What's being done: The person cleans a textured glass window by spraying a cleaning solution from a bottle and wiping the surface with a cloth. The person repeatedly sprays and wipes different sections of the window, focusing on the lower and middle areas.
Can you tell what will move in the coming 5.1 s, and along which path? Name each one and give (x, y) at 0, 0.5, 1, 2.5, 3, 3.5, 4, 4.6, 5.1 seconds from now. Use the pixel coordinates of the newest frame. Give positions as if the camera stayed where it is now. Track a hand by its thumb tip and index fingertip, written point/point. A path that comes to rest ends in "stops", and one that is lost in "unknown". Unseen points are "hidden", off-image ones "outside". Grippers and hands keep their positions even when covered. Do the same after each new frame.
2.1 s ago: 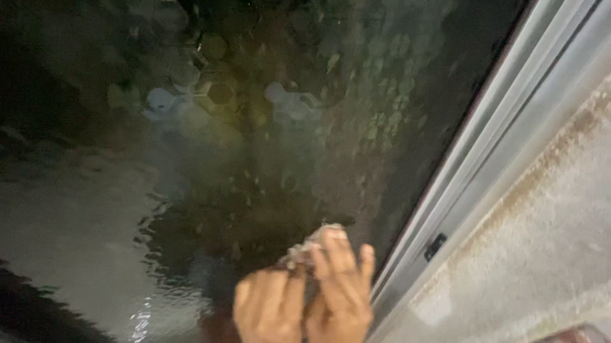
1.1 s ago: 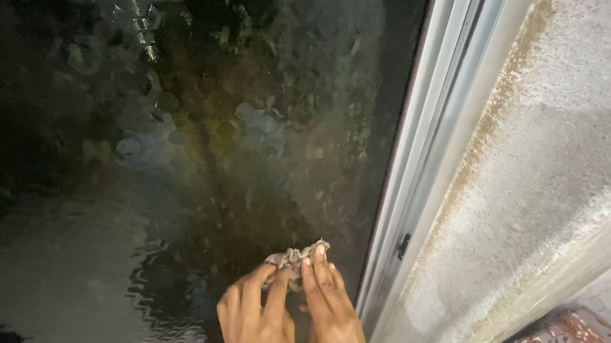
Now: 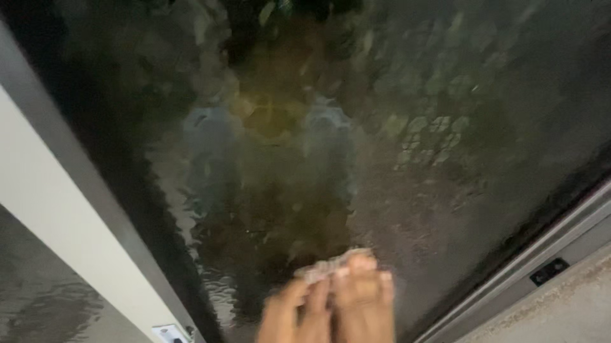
brown and beige patterned cloth: (327, 272) (227, 294) (219, 293) (231, 285) (260, 266) (273, 273) (279, 302) (262, 295) (266, 255)
left hand: (323, 290)/(310, 276) (209, 312)/(210, 300) (205, 319)/(211, 289) (250, 321)/(250, 273) (240, 298)/(245, 277) (241, 310)/(247, 310) (216, 298)/(209, 283) (209, 271)/(203, 256) (258, 277)/(260, 261)
right hand: (334, 298)/(348, 270) (248, 322)/(244, 287) (241, 327)/(242, 285) (267, 317)/(268, 273) (292, 314)/(314, 282) (304, 307)/(325, 296) (349, 301)/(361, 292) (320, 268)/(332, 267) (263, 289)/(293, 266)

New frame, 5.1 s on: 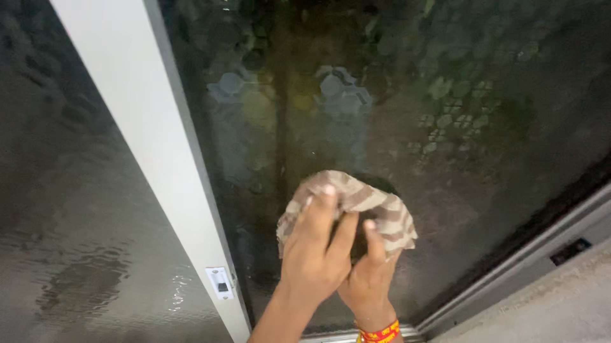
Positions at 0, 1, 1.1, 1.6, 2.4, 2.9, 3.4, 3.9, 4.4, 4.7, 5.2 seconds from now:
brown and beige patterned cloth: (347, 212) (422, 58) (415, 74) (412, 124) (387, 177) (365, 194) (339, 199) (396, 178) (461, 197) (450, 211) (474, 203)
left hand: (345, 229)/(349, 214) (376, 120)/(379, 63) (375, 141)/(376, 85) (378, 174)/(377, 130) (366, 210)/(367, 174) (350, 210)/(330, 177) (325, 228)/(300, 194) (366, 209)/(347, 177) (436, 220)/(416, 184) (440, 226)/(420, 196) (450, 228)/(433, 199)
right hand: (334, 245)/(373, 224) (407, 112)/(476, 44) (397, 142)/(460, 77) (406, 170)/(456, 124) (396, 182)/(426, 145) (363, 223)/(410, 185) (350, 228)/(388, 188) (399, 208)/(450, 169) (492, 209)/(509, 195) (476, 213)/(486, 201) (506, 214)/(540, 191)

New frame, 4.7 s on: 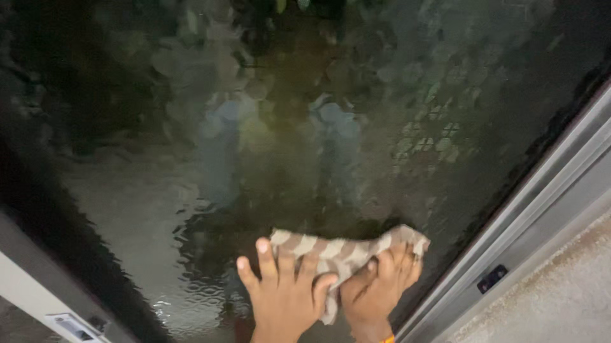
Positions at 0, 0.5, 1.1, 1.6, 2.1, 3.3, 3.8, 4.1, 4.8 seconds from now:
brown and beige patterned cloth: (344, 257) (369, 248) (318, 252) (358, 240) (403, 209) (282, 233) (258, 283) (250, 285) (255, 309)
left hand: (332, 274)/(312, 242) (350, 273)/(333, 243) (373, 261)/(344, 231) (380, 261)/(341, 234) (380, 240)/(363, 192) (257, 260)/(226, 218) (235, 307)/(209, 276) (226, 308)/(207, 270) (235, 327)/(211, 288)
right hand: (372, 259)/(382, 245) (397, 261)/(425, 238) (390, 245)/(423, 220) (384, 252)/(424, 226) (386, 244)/(439, 216) (279, 259)/(315, 218) (248, 276)/(280, 249) (247, 304)/(279, 269) (257, 324)/(283, 287)

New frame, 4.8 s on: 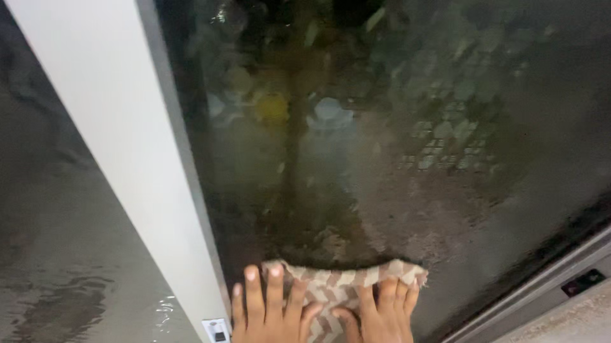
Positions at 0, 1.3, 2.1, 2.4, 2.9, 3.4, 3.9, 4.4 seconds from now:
brown and beige patterned cloth: (339, 291) (404, 279) (421, 257) (443, 244) (420, 267) (373, 251) (374, 257) (323, 236)
left hand: (321, 308)/(300, 269) (359, 306)/(370, 267) (388, 277)/(398, 243) (401, 266)/(420, 231) (389, 277)/(407, 246) (366, 271)/(355, 227) (351, 283)/(331, 254) (284, 280)/(272, 264)
right hand: (337, 306)/(361, 269) (401, 305)/(439, 268) (405, 284)/(445, 253) (423, 275)/(471, 233) (395, 293)/(429, 260) (371, 284)/(397, 234) (370, 295)/(395, 244) (318, 283)/(337, 235)

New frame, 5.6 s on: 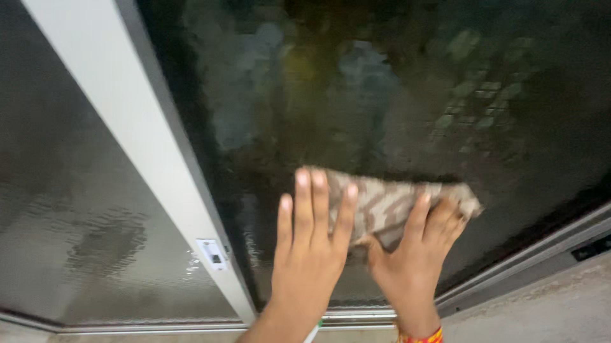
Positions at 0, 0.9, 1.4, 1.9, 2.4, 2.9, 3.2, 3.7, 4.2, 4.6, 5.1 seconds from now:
brown and beige patterned cloth: (384, 205) (531, 214) (536, 215) (424, 219) (537, 213) (537, 189) (437, 236) (396, 227) (365, 216) (385, 204) (372, 191)
left hand: (333, 231)/(344, 191) (491, 232)/(513, 191) (497, 225)/(519, 186) (400, 239)/(383, 206) (472, 232)/(491, 199) (423, 225)/(449, 198) (382, 196)/(397, 170) (352, 199)/(355, 167) (319, 220)/(309, 180) (302, 214)/(295, 180) (317, 210)/(292, 175)
right hand: (364, 239)/(424, 196) (502, 244)/(555, 207) (509, 238)/(561, 208) (438, 249)/(449, 217) (514, 233)/(580, 198) (498, 192)/(549, 157) (402, 246)/(403, 217) (366, 233)/(374, 204) (339, 211)/(356, 190) (336, 213)/(354, 182) (327, 201)/(352, 164)

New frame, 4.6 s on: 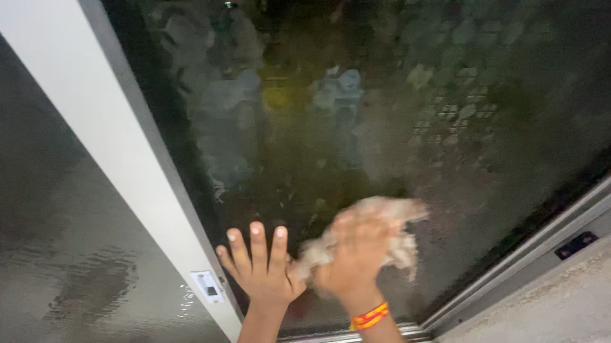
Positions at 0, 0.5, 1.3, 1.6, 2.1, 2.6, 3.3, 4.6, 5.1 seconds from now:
brown and beige patterned cloth: (368, 236) (353, 228) (312, 262) (415, 229) (440, 250) (455, 258) (503, 229) (477, 230) (439, 219)
left hand: (289, 257)/(279, 226) (302, 252)/(275, 223) (273, 287)/(280, 280) (321, 277)/(327, 272) (465, 238)/(463, 224) (439, 235)/(446, 218) (436, 232)/(442, 217) (437, 236)/(442, 219) (433, 258)/(445, 233)
right hand: (323, 249)/(336, 218) (312, 240)/(332, 204) (266, 279)/(266, 248) (348, 239)/(390, 223) (397, 247)/(421, 234) (461, 230)/(460, 236) (448, 232)/(494, 201) (424, 229)/(469, 211) (395, 225)/(405, 200)

